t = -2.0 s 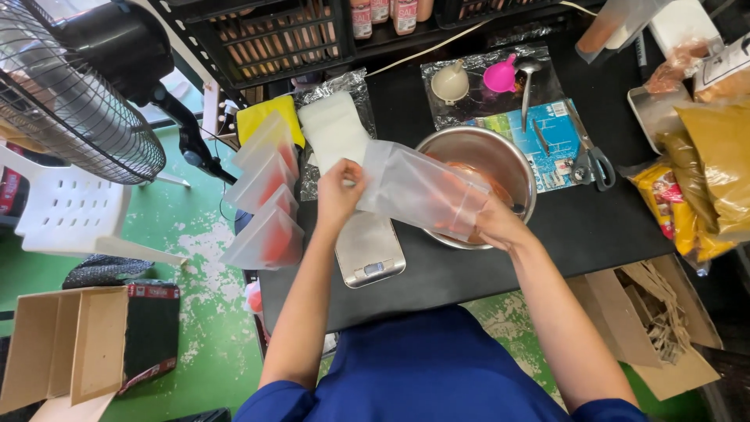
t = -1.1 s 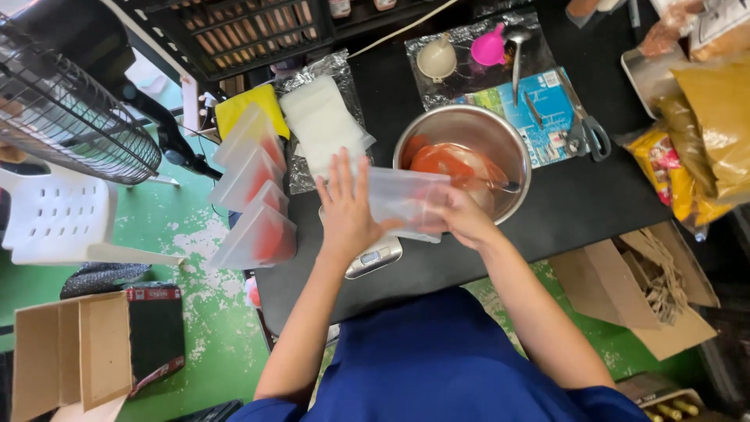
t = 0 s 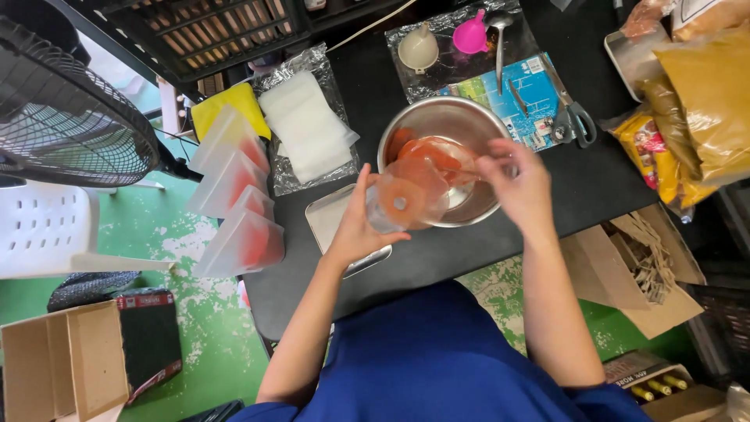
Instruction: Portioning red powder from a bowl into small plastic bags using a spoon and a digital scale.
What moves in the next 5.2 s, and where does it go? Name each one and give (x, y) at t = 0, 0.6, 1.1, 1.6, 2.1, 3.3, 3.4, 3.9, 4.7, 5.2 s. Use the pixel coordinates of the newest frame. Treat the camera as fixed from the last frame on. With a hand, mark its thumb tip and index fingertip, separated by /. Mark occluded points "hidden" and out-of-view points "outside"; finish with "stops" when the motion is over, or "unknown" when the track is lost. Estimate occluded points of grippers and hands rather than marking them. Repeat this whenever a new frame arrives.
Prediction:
translucent plastic pouch: (384, 213) (369, 211) (365, 217) (360, 223) (360, 229) (371, 209) (364, 212) (346, 220) (346, 223) (360, 217)
clear plastic funnel: (410, 193) (384, 188) (377, 189) (371, 191) (370, 192) (387, 178) (378, 183) (352, 185) (352, 189) (389, 180)
long metal spoon: (466, 175) (471, 173) (469, 149) (464, 156) (474, 141) (403, 186) (372, 191) (454, 145) (457, 166) (497, 153)
left hand: (410, 240)/(364, 164) (399, 236)/(343, 166) (397, 235)/(338, 168) (391, 237)/(331, 172) (390, 239)/(329, 175) (398, 210)/(351, 168) (392, 211)/(342, 175) (373, 212)/(318, 185) (370, 217)/(317, 184) (382, 223)/(355, 169)
right hand: (476, 159)/(489, 143) (481, 179)/(493, 172) (484, 150)/(488, 149) (487, 142)/(487, 140) (520, 132)/(522, 126) (453, 191)/(449, 194) (456, 209)/(452, 212) (514, 123)/(512, 124) (487, 144)/(485, 142) (551, 137)/(553, 132)

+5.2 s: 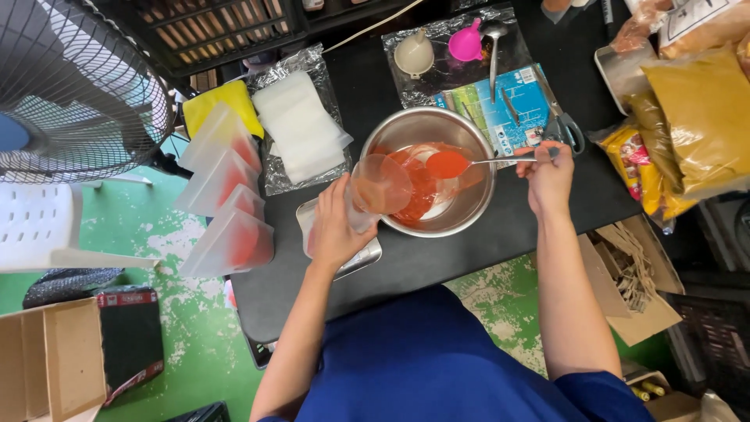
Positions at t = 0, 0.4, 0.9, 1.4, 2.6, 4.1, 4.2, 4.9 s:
translucent plastic pouch: (352, 220) (362, 214) (357, 213) (341, 222) (354, 216) (329, 237) (329, 238) (343, 227)
clear plastic funnel: (382, 184) (398, 180) (373, 182) (348, 187) (370, 183) (327, 204) (327, 204) (355, 191)
long metal spoon: (490, 162) (507, 149) (407, 191) (456, 158) (509, 166) (437, 167) (440, 176) (486, 176)
left hand: (374, 227)/(348, 173) (382, 227)/(364, 168) (380, 216)/(339, 169) (362, 218)/(313, 180) (375, 216)/(338, 173) (351, 233)/(306, 198) (351, 232)/(306, 197) (361, 230)/(330, 190)
right hand: (542, 148)/(544, 143) (571, 132)/(574, 126) (451, 226)/(452, 232) (495, 136)/(493, 138) (569, 152)/(573, 145) (468, 159)/(468, 156) (466, 163)/(467, 160) (531, 161)/(532, 158)

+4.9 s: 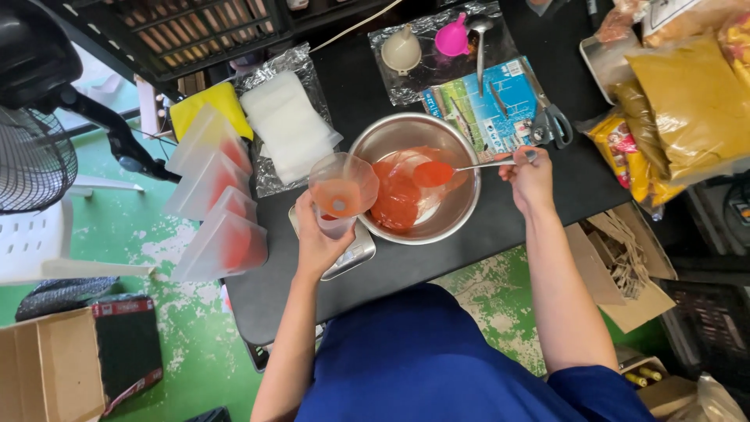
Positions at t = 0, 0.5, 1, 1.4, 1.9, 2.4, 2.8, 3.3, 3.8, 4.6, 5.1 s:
translucent plastic pouch: (333, 223) (349, 213) (329, 217) (321, 221) (317, 224) (324, 226) (326, 224) (328, 216) (327, 220) (322, 231) (305, 226)
clear plastic funnel: (343, 186) (372, 179) (332, 182) (324, 184) (319, 193) (331, 199) (333, 195) (336, 189) (335, 188) (330, 202) (299, 193)
long metal spoon: (475, 168) (491, 139) (377, 184) (369, 207) (427, 164) (427, 163) (432, 169) (454, 166) (490, 157) (364, 214) (443, 188)
left hand: (350, 226)/(318, 186) (365, 227)/(341, 180) (352, 214)/(308, 179) (344, 215)/(294, 185) (337, 216)/(291, 197) (347, 225)/(301, 202) (352, 225)/(304, 199) (352, 219)/(306, 192) (348, 222)/(312, 187) (344, 231)/(302, 193) (327, 222)/(289, 195)
right hand: (518, 150)/(519, 147) (554, 116)/(559, 110) (426, 212)/(433, 210) (425, 244)/(427, 248) (461, 148)/(463, 151) (444, 146)/(448, 145) (444, 145)/(446, 141) (498, 142)/(506, 136) (546, 148)/(554, 143) (410, 229)/(413, 234) (509, 201)/(518, 208)

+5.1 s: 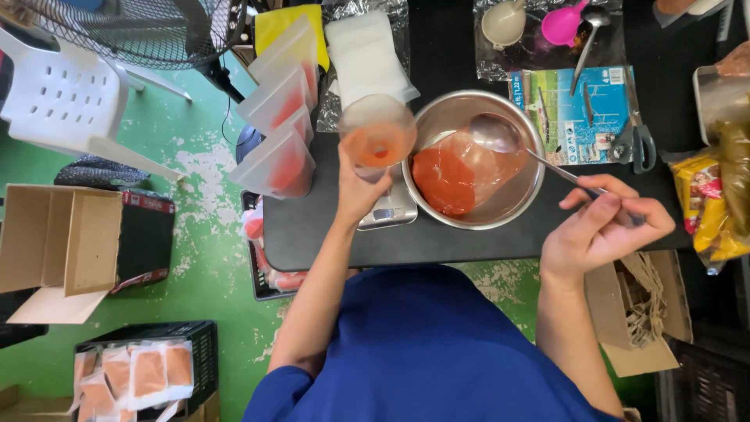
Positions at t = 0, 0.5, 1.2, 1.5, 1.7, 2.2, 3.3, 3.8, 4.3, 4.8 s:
translucent plastic pouch: (370, 168) (420, 150) (381, 169) (377, 171) (377, 171) (377, 171) (382, 160) (417, 161) (407, 171) (426, 164)
clear plastic funnel: (377, 132) (439, 107) (389, 137) (499, 177) stops
long metal spoon: (545, 164) (542, 181) (537, 162) (540, 151) (527, 154) (533, 155) (602, 176) (463, 160) (432, 160) (478, 169)
left hand: (391, 171)/(363, 132) (442, 152)/(418, 112) (398, 175)/(359, 124) (399, 193)/(326, 132) (394, 196)/(319, 135) (397, 194)/(327, 128) (381, 168)/(357, 150) (400, 155)/(397, 154) (399, 159)/(398, 158) (411, 157)/(410, 159)
right hand: (619, 196)/(623, 206) (575, 205)/(574, 207) (574, 174)/(574, 176) (580, 148)/(586, 148) (564, 146)/(571, 146) (572, 151)/(579, 149) (721, 195)/(718, 192) (481, 141)/(483, 120) (434, 149)/(426, 137) (529, 158)/(526, 141)

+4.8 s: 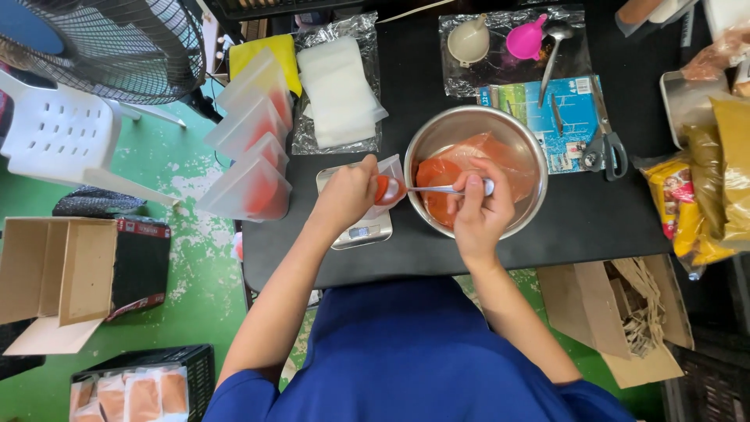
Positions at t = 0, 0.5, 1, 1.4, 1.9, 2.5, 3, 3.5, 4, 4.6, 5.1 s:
translucent plastic pouch: (387, 185) (357, 182) (353, 183) (351, 183) (382, 188) (366, 193) (358, 184) (341, 185) stops
long metal spoon: (429, 189) (517, 188) (522, 187) (560, 188) (412, 192) (380, 186) (445, 204) (557, 193) (531, 183) (510, 178) (517, 184)
left hand: (372, 179)/(371, 181) (338, 174)/(339, 169) (334, 165)/(324, 168) (336, 179)/(329, 173) (367, 184)/(367, 183) (354, 188)/(357, 190) (340, 180)/(344, 177) (325, 167)/(321, 173) (319, 170)/(317, 170) stops
right hand: (477, 176)/(472, 160) (603, 196)/(616, 180) (565, 204)/(556, 194) (627, 214)/(620, 208) (431, 182)/(431, 171) (389, 180)/(386, 175) (513, 205)/(507, 192) (608, 219)/(599, 213) (575, 201)/(565, 197) (558, 174)/(544, 175) (580, 180)/(563, 180)

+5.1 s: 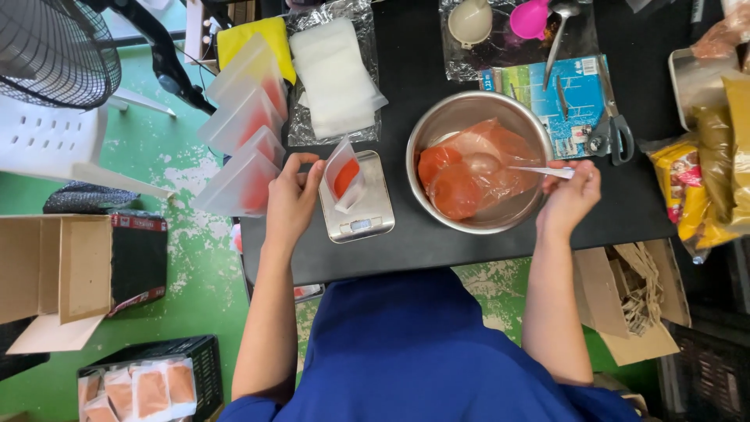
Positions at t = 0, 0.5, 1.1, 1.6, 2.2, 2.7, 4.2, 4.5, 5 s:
translucent plastic pouch: (343, 176) (343, 176) (375, 164) (384, 165) (344, 169) (344, 169) (344, 169) (344, 167) (352, 218)
long metal spoon: (524, 169) (577, 167) (493, 174) (396, 193) (572, 161) (510, 170) (519, 174) stops
left hand: (318, 165)/(318, 166) (330, 171)/(325, 160) (353, 169)/(359, 169) (370, 171)/(370, 168) (322, 156)/(317, 161) (320, 165)/(314, 162) (322, 206)/(317, 209) (340, 209)/(309, 177) (337, 207)/(344, 211)
right hand: (590, 164)/(572, 164) (680, 188)/(652, 189) (607, 185)/(574, 185) (395, 216)/(400, 213) (649, 164)/(626, 165) (541, 161)/(546, 153) (394, 115)/(404, 120) (357, 188)/(316, 180) (314, 206)/(329, 200)

